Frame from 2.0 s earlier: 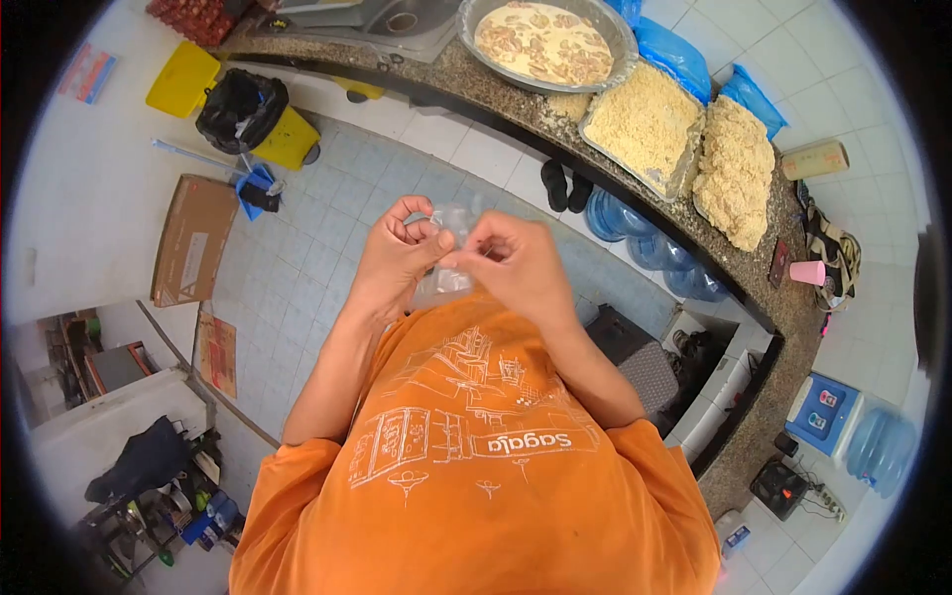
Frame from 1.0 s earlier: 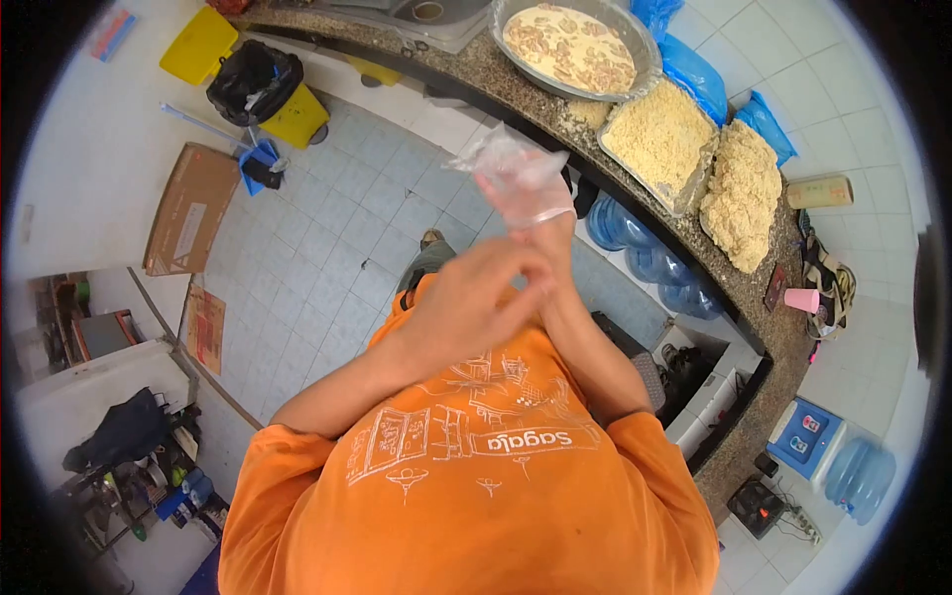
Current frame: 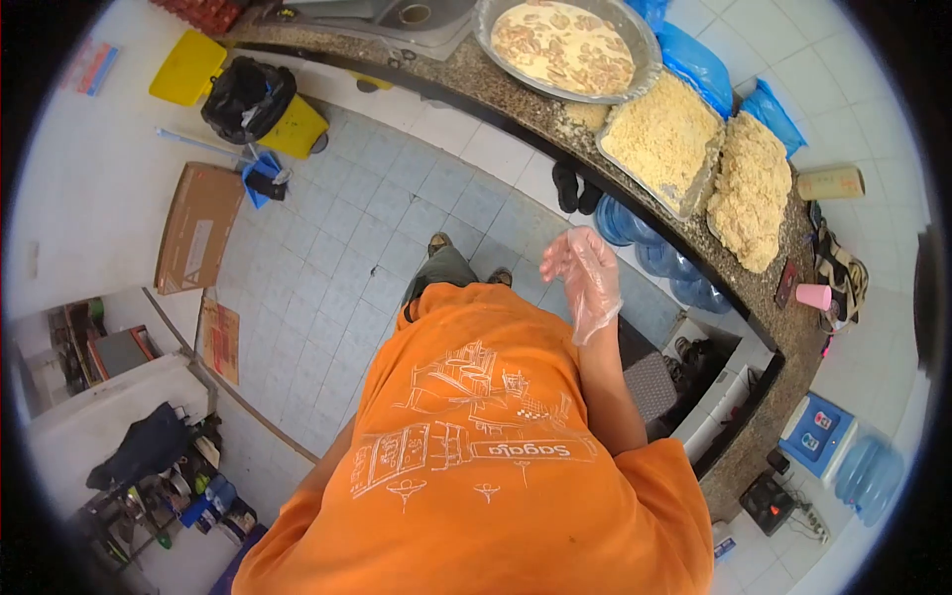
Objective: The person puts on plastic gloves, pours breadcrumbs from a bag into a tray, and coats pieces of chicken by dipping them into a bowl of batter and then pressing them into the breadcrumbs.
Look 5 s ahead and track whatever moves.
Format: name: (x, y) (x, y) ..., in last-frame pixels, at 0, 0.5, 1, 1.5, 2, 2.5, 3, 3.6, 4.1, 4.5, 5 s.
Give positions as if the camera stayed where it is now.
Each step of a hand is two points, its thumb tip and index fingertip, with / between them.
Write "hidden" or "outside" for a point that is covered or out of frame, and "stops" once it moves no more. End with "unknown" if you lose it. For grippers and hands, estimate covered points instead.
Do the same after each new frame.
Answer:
left hand: (395, 349)/(401, 351) (404, 371)/(411, 373) (362, 295)/(373, 295) (429, 254)/(435, 257) (418, 231)/(431, 221) (287, 198)/(301, 190) (199, 187)/(198, 176) (190, 175)/(190, 164) (148, 160)/(185, 127) (170, 167)/(210, 149) (172, 118)/(214, 91)
right hand: (574, 236)/(563, 242) (551, 230)/(539, 239) (475, 269)/(472, 263) (500, 228)/(497, 229) (511, 224)/(509, 227) (399, 150)/(396, 158) (202, 176)/(210, 167) (195, 180)/(170, 167) (174, 191)/(156, 185) (163, 186)/(145, 181) (178, 183)/(167, 169)

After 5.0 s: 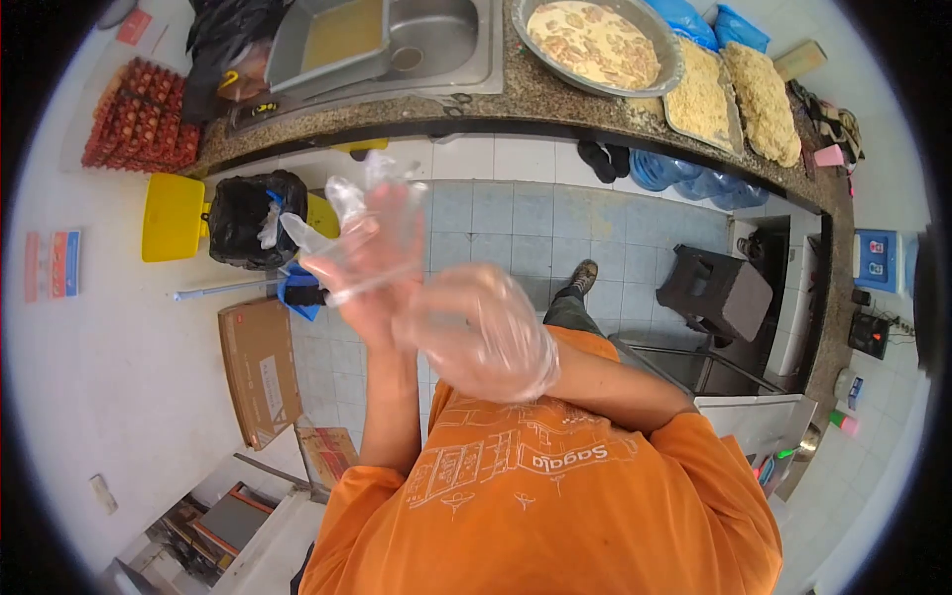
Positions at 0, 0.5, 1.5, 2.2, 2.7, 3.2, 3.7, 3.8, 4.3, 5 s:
blue plastic bag of breadcrumbs: (678, 19) (678, 19) (678, 19) (678, 19) (678, 19) (678, 19) (678, 19) (678, 19) outside (795, 68)
metal tray of breadcrumbs: (702, 100) (702, 100) (702, 100) (702, 100) (698, 86) (723, 66) (751, 48) stops
left hand: (312, 259)/(364, 198) (517, 154)/(550, 93) (728, 21)/outside outside (693, 140)/(690, 139) (719, 122)/(716, 118) (736, 120)/(729, 116) (733, 124)/(724, 122) (746, 142)/(734, 142) (784, 34)/(773, 28)
right hand: (421, 341)/(411, 332) (610, 266)/(620, 260) (697, 139)/(690, 121) (644, 38)/(639, 40) (719, 153)/(713, 148) (705, 49)/(699, 45) outside outside outside (794, 31)/(791, 15)

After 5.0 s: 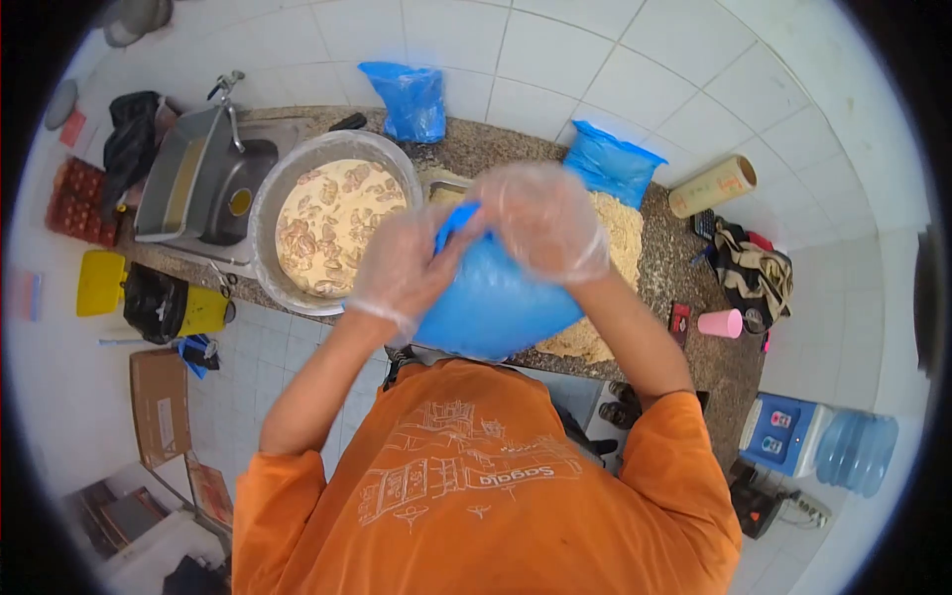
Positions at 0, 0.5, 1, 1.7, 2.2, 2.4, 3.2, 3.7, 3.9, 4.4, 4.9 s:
blue plastic bag of breadcrumbs: (491, 297) (432, 337) (426, 349) (408, 369) (421, 371) (471, 334) (557, 311) (548, 317) (551, 312) (545, 317) (541, 313)
left hand: (472, 232)/(460, 220) (349, 276)/(355, 302) (397, 404)/(397, 366) (365, 427)/(361, 409) (373, 411)/(359, 392) (443, 413)/(433, 381) (450, 273)/(482, 295) (477, 299)/(509, 327) (483, 300)/(518, 332) (495, 294)/(528, 327) (490, 301)/(515, 327)
right hand: (488, 224)/(479, 188) (477, 331)/(492, 302) (434, 341)/(446, 328) (436, 463)/(443, 421) (494, 449)/(484, 412) (480, 405)/(470, 380) (500, 221)/(497, 226) (477, 228)/(472, 241) (495, 229)/(490, 232) (503, 205)/(495, 209) (509, 205)/(503, 207)

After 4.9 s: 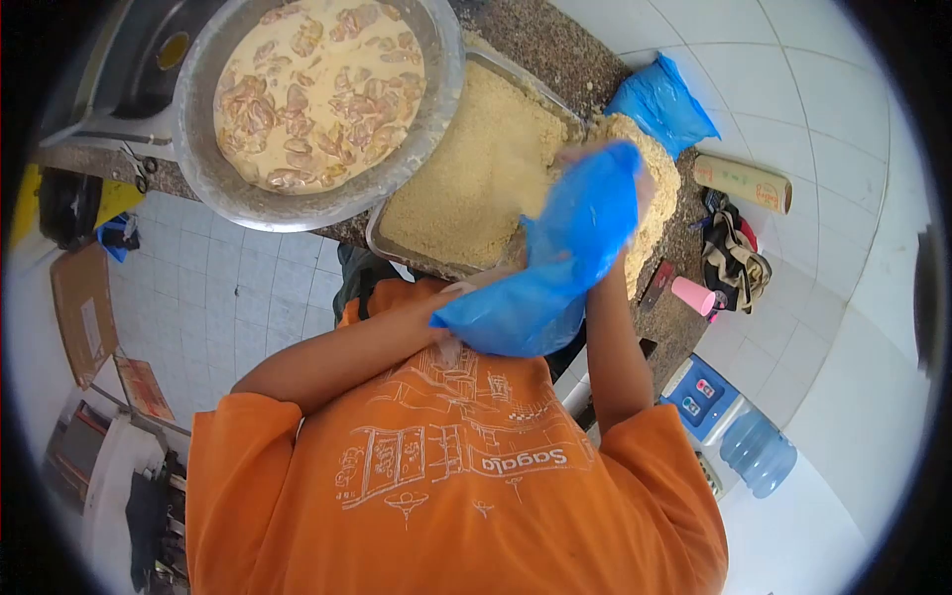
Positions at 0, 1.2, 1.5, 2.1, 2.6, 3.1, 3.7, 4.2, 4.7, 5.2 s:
blue plastic bag of breadcrumbs: (562, 256) (569, 19) stops
metal tray of breadcrumbs: (473, 176) (479, 173) (483, 159) (484, 162) (478, 151) stops
battered chicken piece: hidden hidden hidden hidden hidden hidden (326, 60) (479, 62) stops
left hand: (558, 279)/(556, 292) (423, 272)/(418, 266) (424, 255)/(416, 252) (427, 252)/(419, 249) (540, 288)/(521, 271) (261, 260)/(252, 268) (189, 215)/(183, 231) (232, 235)/(222, 262) (174, 258)/(167, 284) (163, 253)/(158, 277)
right hand: (607, 151)/(592, 145) (489, 284)/(490, 278) (492, 277)/(494, 274) (497, 272)/(495, 266) (580, 178)/(548, 149) (264, 110)/(288, 103) (309, 64)/(326, 67) (474, 53)/(488, 59) (292, 91)/(312, 77) (303, 100)/(307, 87)

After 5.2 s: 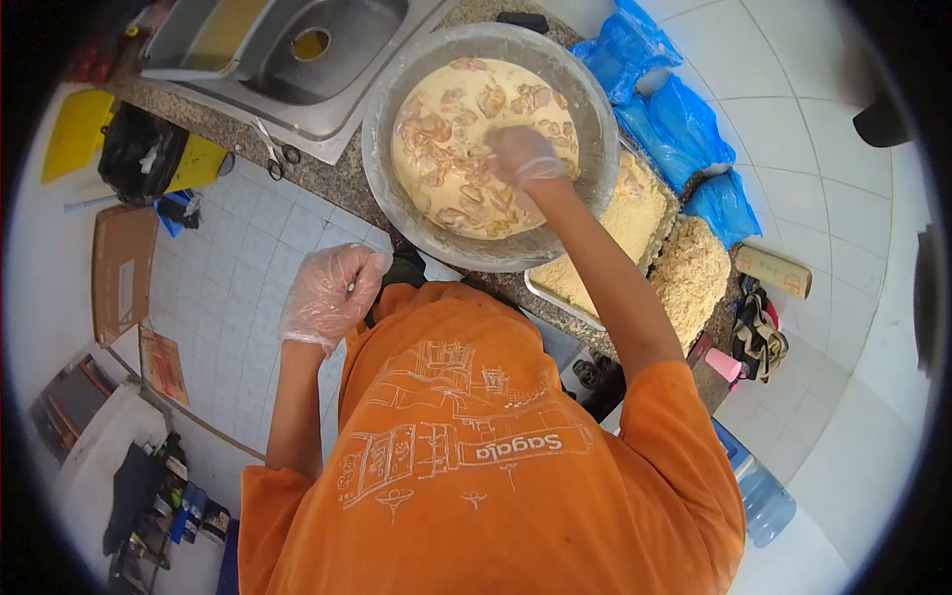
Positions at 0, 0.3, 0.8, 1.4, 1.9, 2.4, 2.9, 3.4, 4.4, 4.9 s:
battered chicken piece: (492, 149) (578, 184) (647, 201) (655, 202) stops
battered chicken piece: hidden hidden hidden (539, 174) (644, 208) (643, 224) stops
battered chicken piece: hidden hidden hidden hidden hidden (513, 198) (648, 219) (621, 204) stops
battered chicken piece: hidden hidden hidden hidden hidden hidden hidden hidden (520, 186) (655, 217)
left hand: (385, 258)/(361, 278) (418, 283)/(392, 305) (447, 296)/(420, 316) (381, 268)/(358, 287) (441, 269)/(415, 285) (397, 269)/(371, 291) (429, 261)/(402, 279) (431, 271)/(404, 289) (432, 271)/(406, 285) (453, 280)/(427, 294)
right hand: (492, 158)/(493, 147) (580, 166)/(581, 170) (648, 214)/(648, 207) (556, 182)/(560, 178) (651, 213)/(657, 204) (534, 191)/(536, 191) (677, 224)/(669, 207) (619, 215)/(619, 199) (529, 206)/(529, 189) (663, 234)/(670, 210)

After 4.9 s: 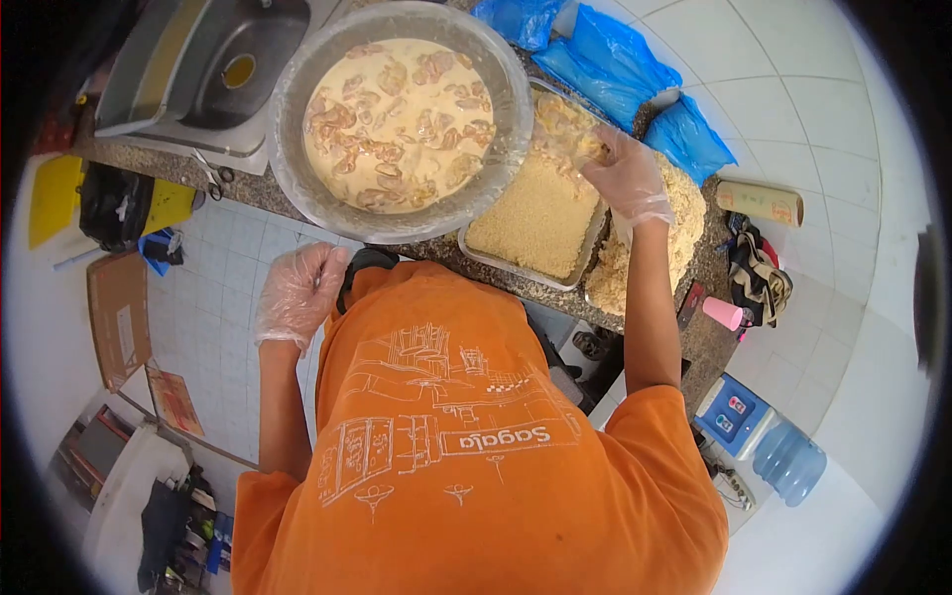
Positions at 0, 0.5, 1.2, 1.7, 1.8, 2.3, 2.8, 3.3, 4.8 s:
battered chicken piece: hidden hidden (560, 187) (539, 177) stops
battered chicken piece: hidden hidden hidden hidden hidden hidden (393, 175) (564, 213) (517, 202)
left hand: (342, 252)/(324, 272) (308, 242)/(290, 263) (302, 231)/(284, 251) (315, 246)/(301, 262) (298, 249)/(285, 267) (295, 239)/(281, 259) (314, 250)/(299, 263) (359, 230)/(333, 250) (368, 237)/(344, 251)
right hand: (586, 161)/(592, 135) (499, 170)/(491, 167) (574, 187)/(568, 188) (448, 174)/(458, 175) (407, 184)/(417, 183) (437, 176)/(436, 174) (409, 176)/(414, 177) (572, 215)/(572, 214) (582, 229)/(584, 213)

